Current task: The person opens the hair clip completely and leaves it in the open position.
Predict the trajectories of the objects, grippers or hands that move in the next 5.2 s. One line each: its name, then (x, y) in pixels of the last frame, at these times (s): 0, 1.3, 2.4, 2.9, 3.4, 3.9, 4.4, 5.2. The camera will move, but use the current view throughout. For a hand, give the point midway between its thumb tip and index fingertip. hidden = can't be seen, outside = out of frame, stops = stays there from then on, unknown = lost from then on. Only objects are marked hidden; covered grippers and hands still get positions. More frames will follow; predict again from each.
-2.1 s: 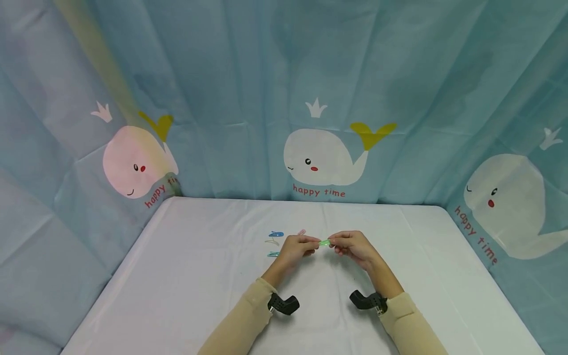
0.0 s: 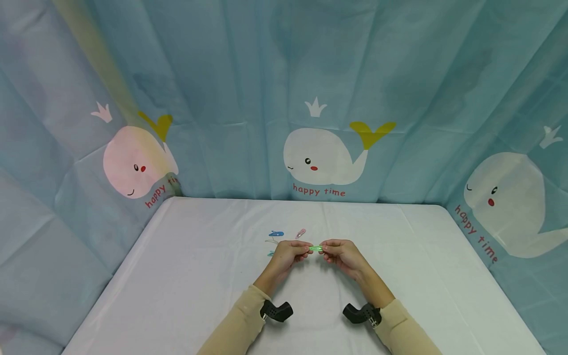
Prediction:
green hair clip: (316, 249) (315, 249) (316, 248) (317, 243) (319, 237) stops
left hand: (306, 248) (305, 249) (306, 249) (307, 244) (310, 238) (310, 234) (310, 237) (309, 240)
right hand: (315, 248) (314, 249) (314, 247) (316, 243) (318, 238) stops

